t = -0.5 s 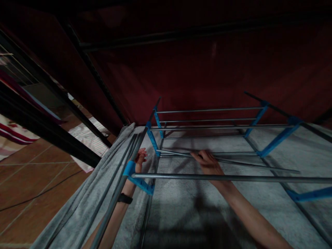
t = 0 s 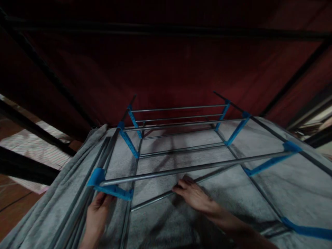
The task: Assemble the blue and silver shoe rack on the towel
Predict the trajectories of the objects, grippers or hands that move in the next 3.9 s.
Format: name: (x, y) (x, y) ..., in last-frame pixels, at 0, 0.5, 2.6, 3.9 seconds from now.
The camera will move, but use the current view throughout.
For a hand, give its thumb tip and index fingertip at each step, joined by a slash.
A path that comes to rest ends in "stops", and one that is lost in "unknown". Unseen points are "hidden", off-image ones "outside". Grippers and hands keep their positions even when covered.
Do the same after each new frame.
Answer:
silver metal rod: (183, 149) (182, 149) (189, 160) (196, 139)
silver metal rod: (183, 151) (182, 151) (191, 162) (191, 168)
right hand: (182, 192)/(173, 191) (184, 156)/(178, 150) (174, 163)/(165, 159) (173, 143)/(164, 139)

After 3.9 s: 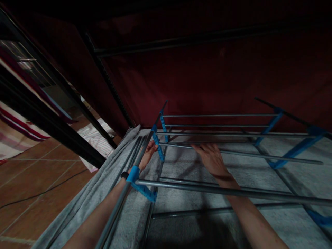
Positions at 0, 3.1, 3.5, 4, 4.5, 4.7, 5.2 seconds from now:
silver metal rod: (231, 152) (209, 141) stops
right hand: (201, 152)/(191, 145) (254, 162)/(245, 157) (294, 149)/(299, 142) (296, 147)/(290, 141) (288, 149)/(283, 143) stops

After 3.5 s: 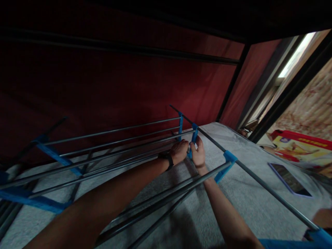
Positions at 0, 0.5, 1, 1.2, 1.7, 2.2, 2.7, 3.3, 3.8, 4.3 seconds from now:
left hand: (185, 148)/(189, 147) (192, 146)/(192, 145) (192, 144)/(192, 144) stops
right hand: (193, 144)/(195, 137) (194, 142)/(192, 137) (192, 144)/(190, 140) stops

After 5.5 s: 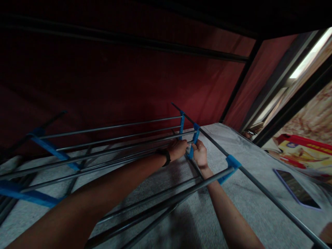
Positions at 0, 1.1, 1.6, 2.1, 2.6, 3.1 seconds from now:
silver metal rod: (162, 218) (162, 218) (162, 218) (162, 218) (162, 218) (161, 211)
silver metal rod: (130, 160) (143, 157) (144, 158) (132, 165) (130, 167) (130, 167)
left hand: (188, 146)/(187, 148) (157, 158)/(157, 159) (158, 159)/(158, 159) (139, 179)/(146, 169) unknown
right hand: (193, 144)/(192, 141) (194, 146)/(195, 144) (194, 147)/(195, 146) (188, 162)/(193, 149) (167, 220)/(163, 212) (165, 220)/(162, 214)

